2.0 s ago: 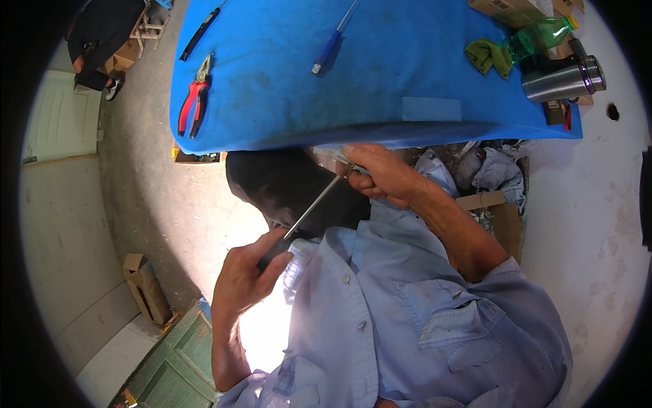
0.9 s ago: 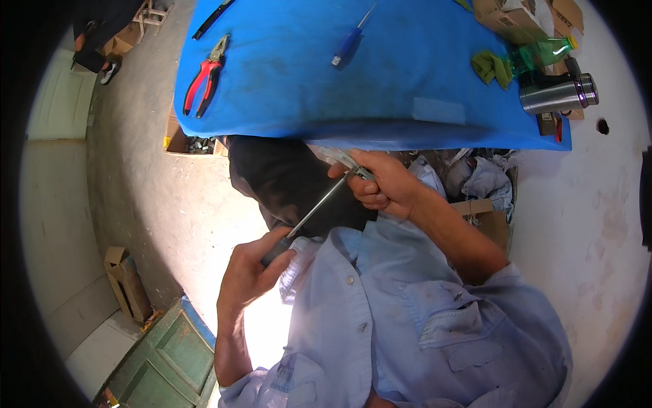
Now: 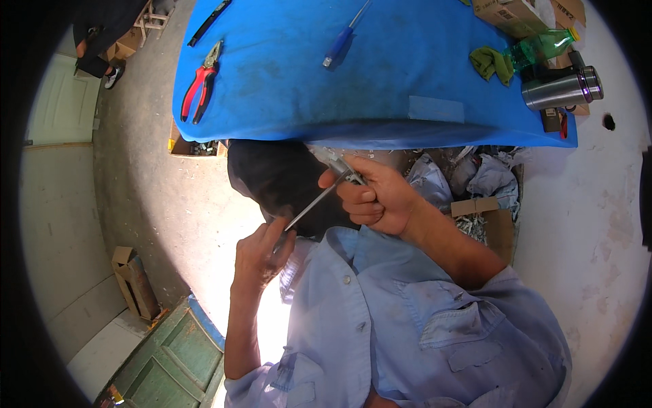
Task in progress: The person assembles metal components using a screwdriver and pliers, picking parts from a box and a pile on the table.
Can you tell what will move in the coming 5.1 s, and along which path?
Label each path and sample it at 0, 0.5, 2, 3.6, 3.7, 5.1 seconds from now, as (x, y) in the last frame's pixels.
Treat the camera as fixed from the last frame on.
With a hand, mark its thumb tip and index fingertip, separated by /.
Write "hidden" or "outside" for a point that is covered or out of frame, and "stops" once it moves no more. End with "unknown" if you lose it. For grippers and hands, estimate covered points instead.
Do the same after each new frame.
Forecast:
teal-handled screwdriver: (291, 223) (283, 214) (304, 162) (283, 163) (283, 164) (277, 164)
gray metal lever frame: (346, 170) (354, 151) (335, 165) (322, 167) (323, 167) (310, 165)
small cylindrical metal part: (343, 171) (355, 146) (350, 177) (355, 166) (355, 166) (348, 163)
left hand: (291, 236)/(286, 218) (294, 240)/(284, 226) (327, 193)/(316, 181) (316, 193)/(305, 183) (316, 194)/(305, 183) (307, 191)/(300, 180)
right hand: (349, 157)/(326, 183) (367, 137)/(341, 147) (358, 170)/(332, 168) (370, 160)/(344, 153) (370, 160)/(344, 153) (357, 152)/(343, 155)

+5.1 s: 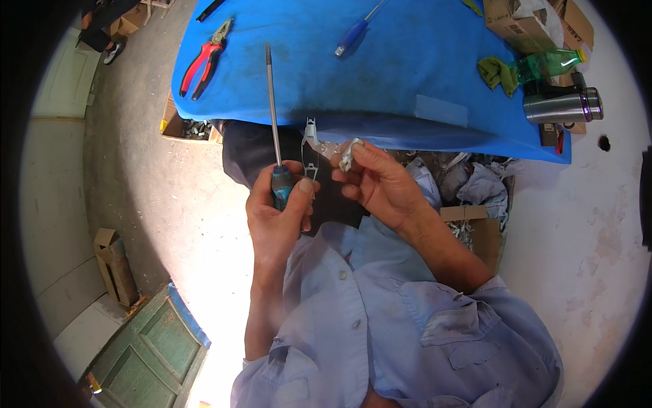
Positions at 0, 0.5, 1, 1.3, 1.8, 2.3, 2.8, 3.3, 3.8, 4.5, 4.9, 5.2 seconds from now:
teal-handled screwdriver: (277, 149) (270, 151) (266, 152) (267, 151) (294, 153) (278, 145) (276, 125) (258, 116) (258, 52) (269, 39) stops
gray metal lever frame: (311, 153) (303, 155) (299, 156) (301, 155) (324, 160) hidden hidden hidden hidden hidden hidden hidden
small cylindrical metal part: (349, 155) (347, 152) (346, 154) (349, 153) (350, 170) (464, 190) (484, 237) (432, 164) (416, 120) (393, 70) (386, 77) (390, 77)
left hand: (306, 180)/(298, 168) (301, 181)/(294, 170) (297, 183)/(289, 171) (299, 183)/(290, 170) (320, 192)/(308, 175) (305, 177)/(299, 164) (299, 159)/(294, 144) (276, 147)/(261, 136) (256, 78)/(240, 63) (370, 81)/(365, 62) (367, 84)/(364, 69) (373, 86)/(367, 68)
right hand: (361, 145)/(345, 147) (359, 143)/(347, 144) (355, 145)/(340, 144) (357, 143)/(341, 145) (332, 173)/(324, 173) (452, 188)/(449, 187) (486, 227)/(482, 226) (432, 163)/(426, 154) (421, 120)/(415, 118) (392, 76)/(393, 60) (389, 81)/(384, 70) (389, 81)/(384, 73)

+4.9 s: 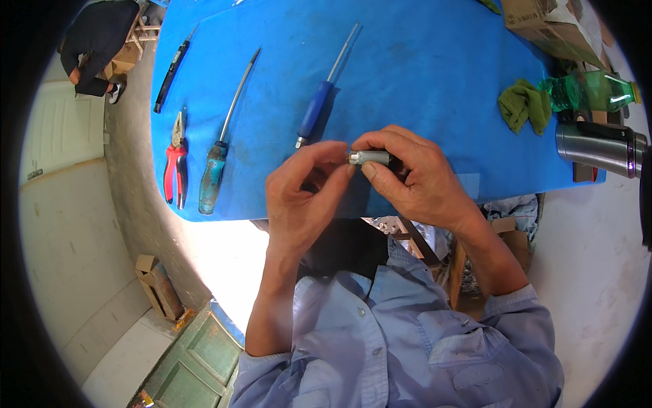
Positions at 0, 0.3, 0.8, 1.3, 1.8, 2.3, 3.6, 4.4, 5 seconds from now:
teal-handled screwdriver: (221, 139) (221, 139) (221, 139) (221, 139) (221, 139) (221, 139) (241, 279) (259, 283) (263, 287)
blue-handled screwdriver: (325, 88) (325, 88) (325, 88) (325, 89) (277, 163) (282, 73) (291, 85) stops
left hand: (347, 168)/(342, 147) (354, 171)/(345, 146) (354, 167)/(349, 157) (311, 131)/(295, 117) (251, 172)/(242, 157) (284, 116)/(263, 82) (207, 309)/(181, 289) (228, 299)/(195, 293) (229, 295)/(199, 292)
right hand: (370, 166)/(364, 151) (373, 163)/(367, 149) (371, 163)/(370, 149) (357, 173)/(359, 160) (364, 174)/(366, 164) (365, 172)/(368, 163) (367, 173)/(366, 159) (365, 173)/(364, 159) (363, 176)/(362, 164)

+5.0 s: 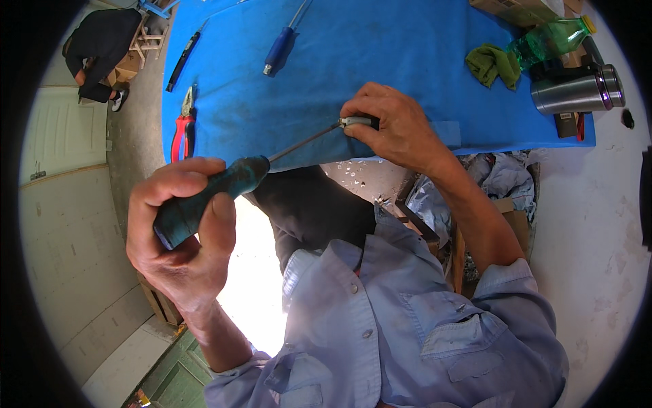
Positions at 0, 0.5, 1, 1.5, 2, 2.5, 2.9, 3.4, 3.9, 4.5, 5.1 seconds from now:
teal-handled screwdriver: (255, 168) (269, 157) (253, 126) (255, 88) (248, 54) (225, 89) (230, 91) (235, 92) (228, 95) (262, 81) (272, 51)
left hand: (222, 199)/(195, 180) (238, 175)/(218, 154) (238, 119)/(237, 96) (281, 81)/(262, 67) (300, 37)/(267, 46) (273, 59)/(239, 65) unknown

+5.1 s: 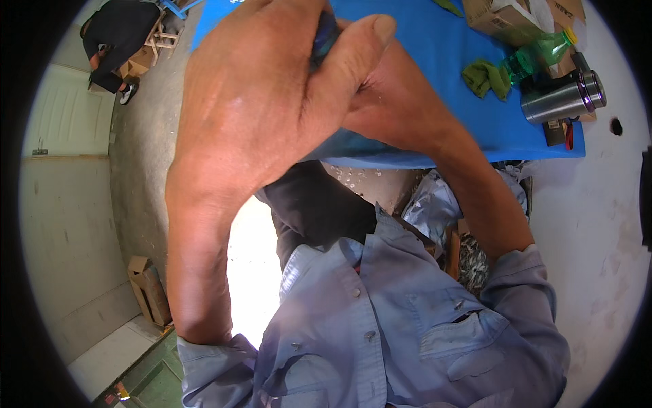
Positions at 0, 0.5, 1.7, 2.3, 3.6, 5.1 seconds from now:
teal-handled screwdriver: (325, 41) (341, 59) (314, 54) (333, 59) (327, 59) (347, 52)
red and black pliers: hidden (207, 106) (195, 37) (285, 45) (212, 10) (97, 31)
left hand: (378, 46)/(336, 43) (203, 73)/(201, 82) (189, 83)/(181, 46) (286, 93)/(242, 31) (197, 56)/(159, 13) (123, 78)/(96, 33)
right hand: (303, 103)/(306, 69) (281, 71)/(314, 75) (272, 76)/(298, 75) (282, 76)/(283, 57) (282, 79)/(304, 76) (299, 75)/(325, 75)

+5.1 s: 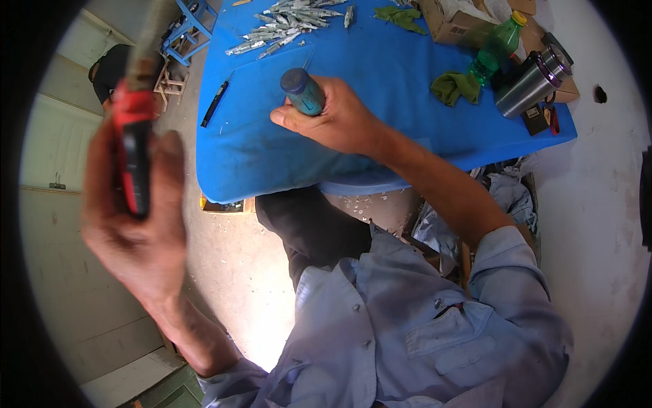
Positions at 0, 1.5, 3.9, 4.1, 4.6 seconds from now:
teal-handled screwdriver: (307, 96) (320, 87) (334, 107) (331, 100) (450, 77)
red and black pliers: (134, 107) (191, 155) (289, 135) (186, 106) (246, 175)
left hand: (158, 137)/(132, 106) (212, 169)/(195, 158) (256, 147)/(250, 104) (205, 150)/(181, 105) (257, 192)/(239, 177)
right hand: (274, 121)/(294, 117) (286, 117)/(294, 110) (286, 113)/(304, 109) (289, 116)/(306, 110) (425, 88)/(429, 85)

